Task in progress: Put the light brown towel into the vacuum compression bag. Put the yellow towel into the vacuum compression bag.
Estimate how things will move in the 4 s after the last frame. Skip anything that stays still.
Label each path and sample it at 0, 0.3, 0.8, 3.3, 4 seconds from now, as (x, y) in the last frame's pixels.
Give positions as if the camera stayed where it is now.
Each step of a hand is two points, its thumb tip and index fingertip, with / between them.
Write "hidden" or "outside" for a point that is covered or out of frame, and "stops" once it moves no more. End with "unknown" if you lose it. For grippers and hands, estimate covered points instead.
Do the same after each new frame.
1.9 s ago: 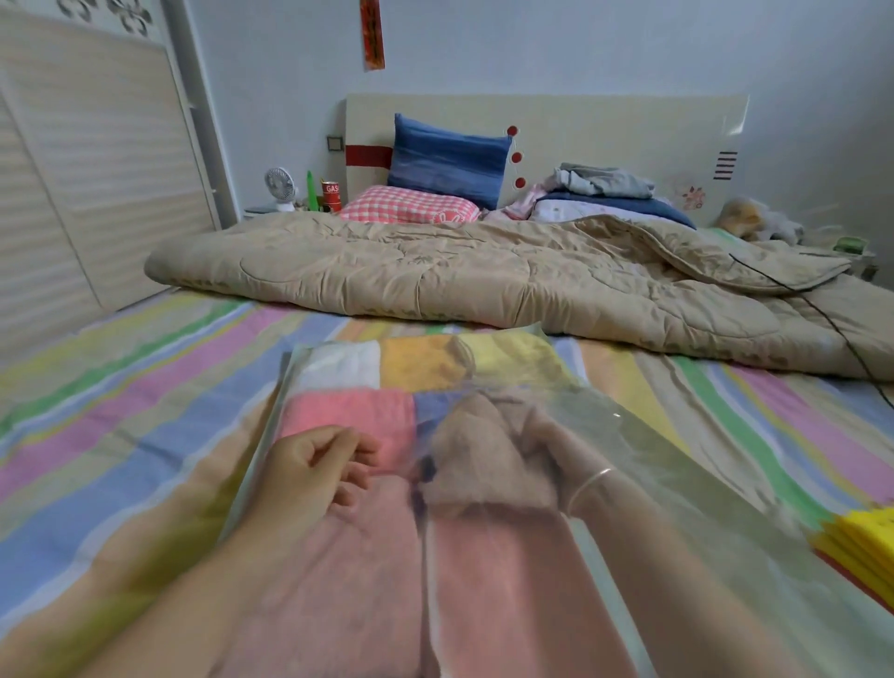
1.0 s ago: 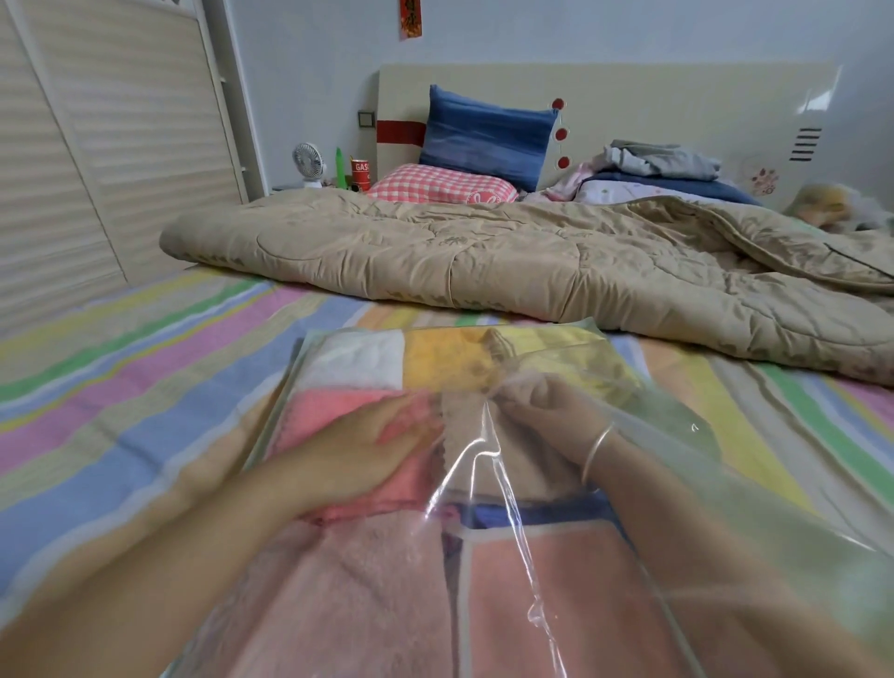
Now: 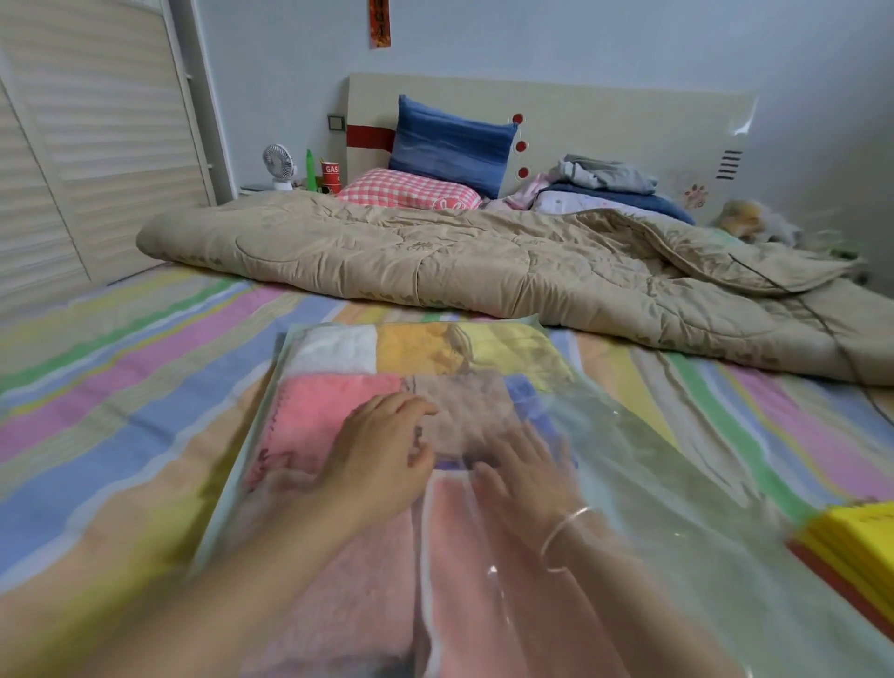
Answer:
yellow towel: (863, 545) (863, 545) (863, 545) outside outside
clear vacuum compression bag: (482, 510) (458, 596) (465, 633) (471, 640) outside
left hand: (433, 437)/(442, 401) (594, 573)/(611, 537) outside outside outside
right hand: (478, 457)/(470, 432) (591, 637)/(580, 625) outside outside outside

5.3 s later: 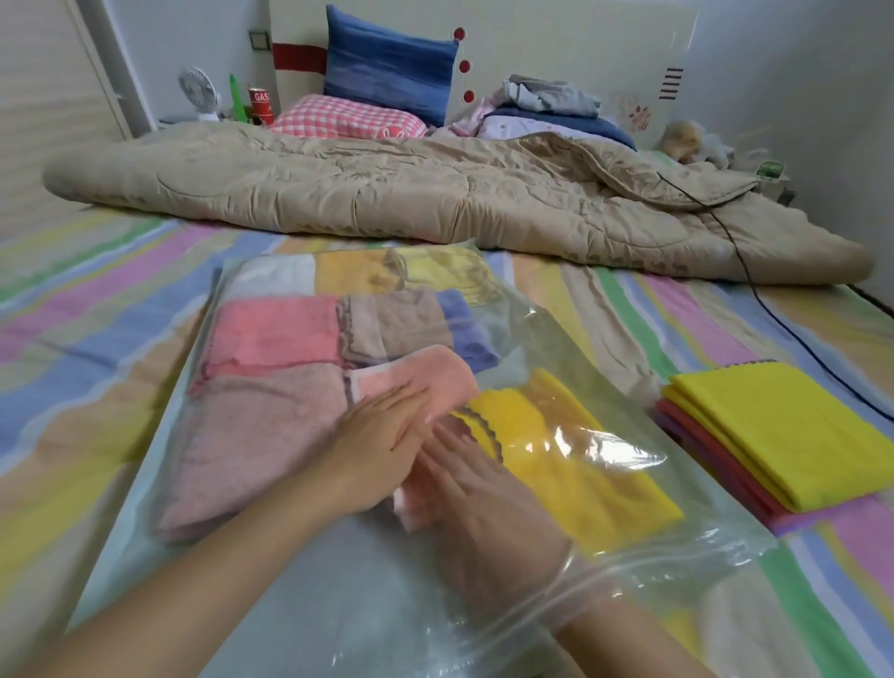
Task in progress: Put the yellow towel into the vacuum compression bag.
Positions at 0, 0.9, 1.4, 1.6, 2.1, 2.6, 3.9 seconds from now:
yellow towel: (580, 461) (580, 461) (580, 461) (580, 461) (580, 461) (580, 461) (564, 492)
peach towel with white trim: (419, 419) (395, 428) (389, 437) (379, 448) (381, 448) (391, 448) (401, 451)
left hand: (429, 414)/(432, 382) (276, 386)/(284, 360) (287, 417)/(289, 372) (293, 425)/(288, 377) (292, 430)/(288, 378) (299, 432)/(285, 378) (411, 481)/(414, 411)
right hand: (432, 509)/(420, 448) (310, 451)/(317, 408) (282, 425)/(295, 383) (344, 408)/(352, 390) (315, 502)/(328, 455) (357, 422)/(364, 389) (503, 463)/(499, 416)

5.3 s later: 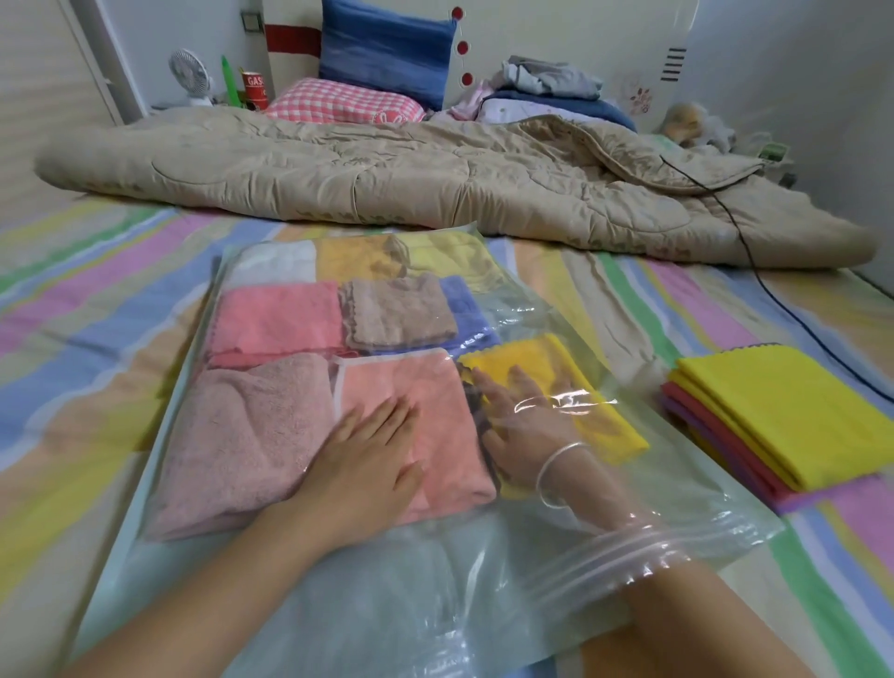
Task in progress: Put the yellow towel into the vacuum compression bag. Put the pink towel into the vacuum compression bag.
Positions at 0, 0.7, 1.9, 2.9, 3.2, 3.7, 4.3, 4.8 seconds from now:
yellow towel: (789, 410) (789, 410) (803, 391) outside outside (514, 541) (509, 444) (515, 428)
clear vacuum compression bag: (398, 433) (398, 433) (398, 433) (393, 453) (390, 459) (391, 462) (406, 419) (415, 397)
left hand: (419, 462)/(422, 394) (474, 490)/(472, 420) (541, 629)/(550, 522) (527, 521)/(527, 531) (508, 541)/(500, 570) (535, 525)/(532, 544) (395, 359)/(419, 360) (440, 320)/(435, 292)
right hand: (486, 421)/(465, 390) (562, 533)/(549, 527) (884, 400)/(863, 401) (601, 561)/(606, 587) (562, 575)/(582, 587) (535, 410)/(516, 428) (526, 369)/(524, 383) (487, 339)/(519, 344)

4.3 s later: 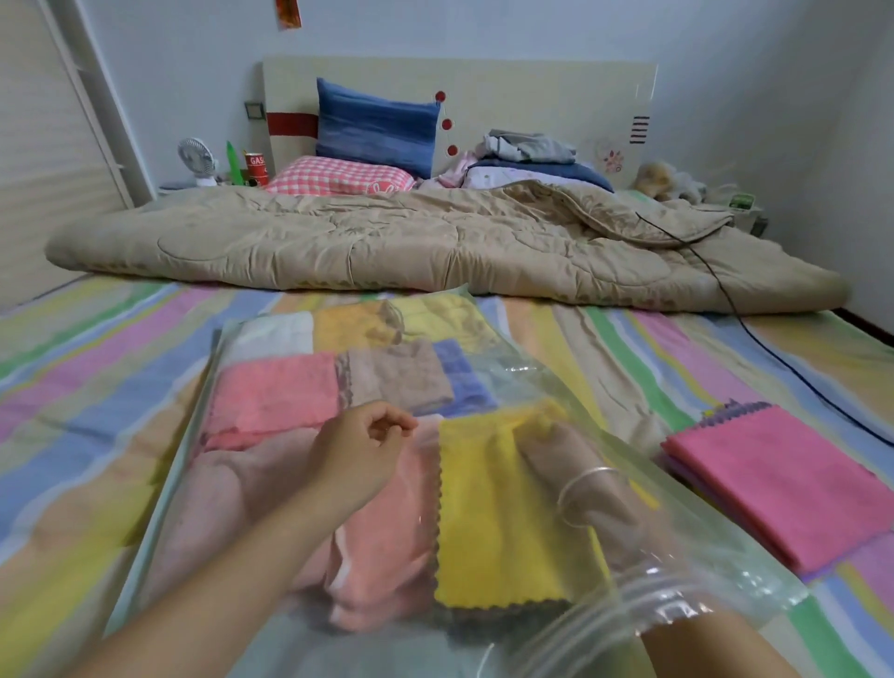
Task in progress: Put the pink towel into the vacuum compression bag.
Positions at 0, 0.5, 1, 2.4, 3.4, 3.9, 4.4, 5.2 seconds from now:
yellow towel: (510, 510) (516, 494) (526, 505) (485, 395) (489, 370) (498, 371) (493, 375) (490, 375)
clear vacuum compression bag: (405, 489) (413, 463) (413, 463) (423, 469) (385, 464) stops
left hand: (391, 431)/(415, 431) (435, 384)/(429, 357) (428, 386)/(427, 362) (407, 390)/(412, 371) (404, 379)/(408, 368) (402, 390)/(404, 371) (403, 396)/(408, 374) (467, 458)/(484, 437)
right hand: (521, 432)/(521, 445) (482, 403)/(514, 404) (487, 440)/(535, 409) (478, 385)/(469, 410) (450, 387)/(461, 349) (471, 364)/(480, 347) (449, 379)/(452, 346) (491, 537)/(498, 522)

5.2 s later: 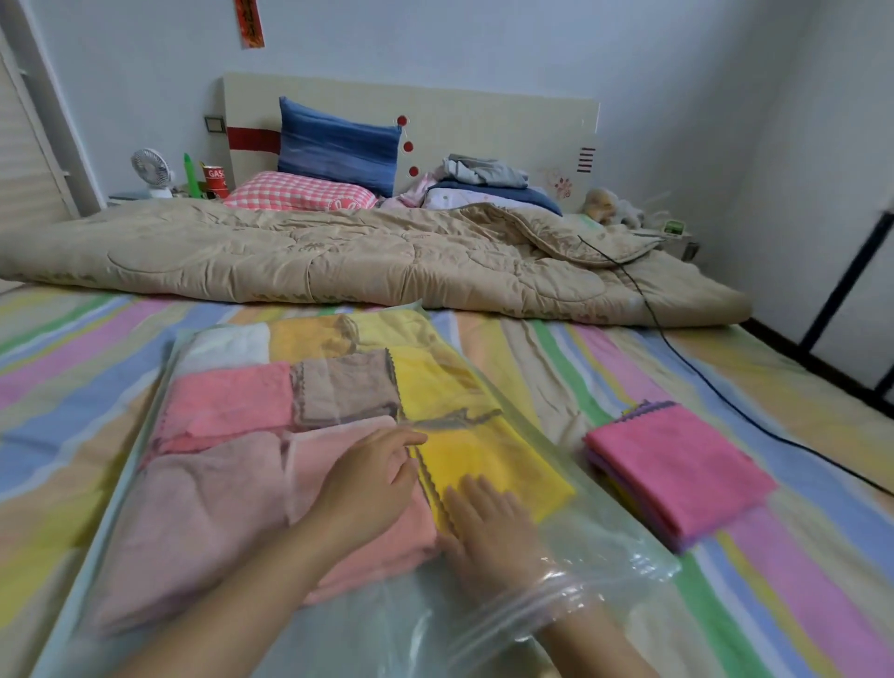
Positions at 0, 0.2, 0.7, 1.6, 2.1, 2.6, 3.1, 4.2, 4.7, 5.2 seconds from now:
bright pink towel: (679, 466) (679, 466) (679, 466) (676, 445) (663, 444) (649, 451) outside outside (392, 634) (357, 516)
clear vacuum compression bag: (349, 489) (349, 489) (349, 489) (349, 489) (349, 489) (321, 489) (327, 491) (347, 494) (368, 502) (394, 516)
left hand: (413, 458)/(431, 439) (430, 527)/(445, 497) outside/(529, 566) (507, 662)/(536, 590) outside/(516, 574) (443, 661)/(441, 656) (420, 619)/(423, 643) (403, 626)/(415, 642) (390, 567)/(392, 587) (227, 474)/(251, 482)
right hand: (437, 531)/(446, 520) (517, 653)/(493, 632) (704, 593)/(687, 562) (710, 518)/(707, 505) (699, 507)/(703, 465) (795, 455)/(776, 446) (525, 643)/(510, 622) outside (331, 523)/(352, 523) (298, 478)/(344, 456)

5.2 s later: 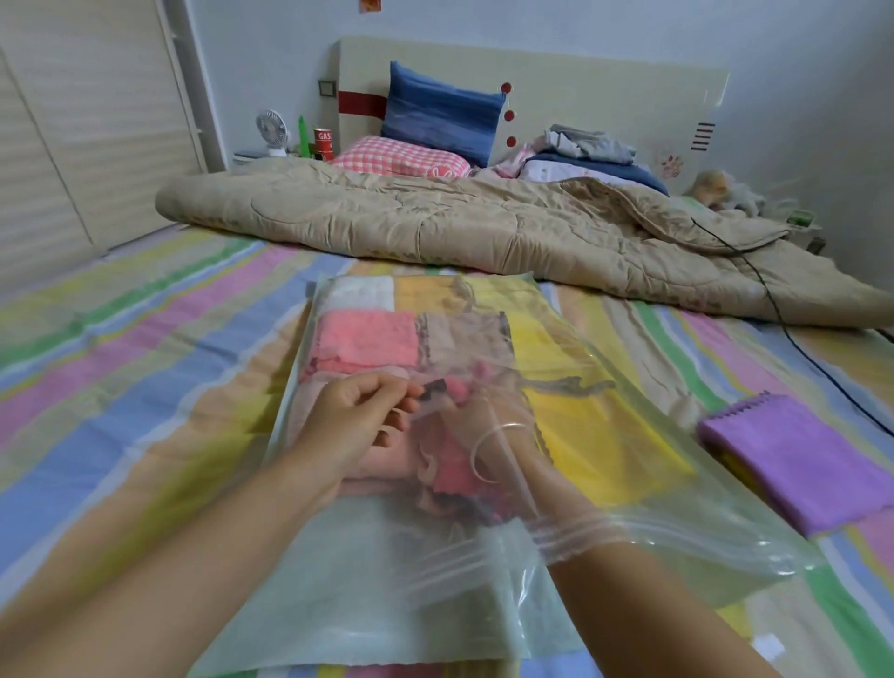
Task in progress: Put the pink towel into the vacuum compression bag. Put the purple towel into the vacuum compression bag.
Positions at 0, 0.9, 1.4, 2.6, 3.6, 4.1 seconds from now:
bright pink towel: (464, 450) (467, 439) (474, 443) (476, 425) stops
purple towel: (799, 459) (799, 459) (799, 459) (799, 459) (849, 497) (865, 547)
clear vacuum compression bag: (482, 461) (478, 460) (481, 467) (481, 461) (497, 449) (505, 452)
left hand: (401, 383)/(423, 391) (379, 404)/(398, 412) (387, 416)/(404, 427) (629, 491)/(635, 507) (656, 652)/(648, 548) (640, 584)/(626, 577)
right hand: (428, 405)/(456, 396) (489, 393)/(491, 372) (466, 414)/(472, 397) (717, 586)/(675, 579) (882, 532)/(879, 543) outside/(853, 491)

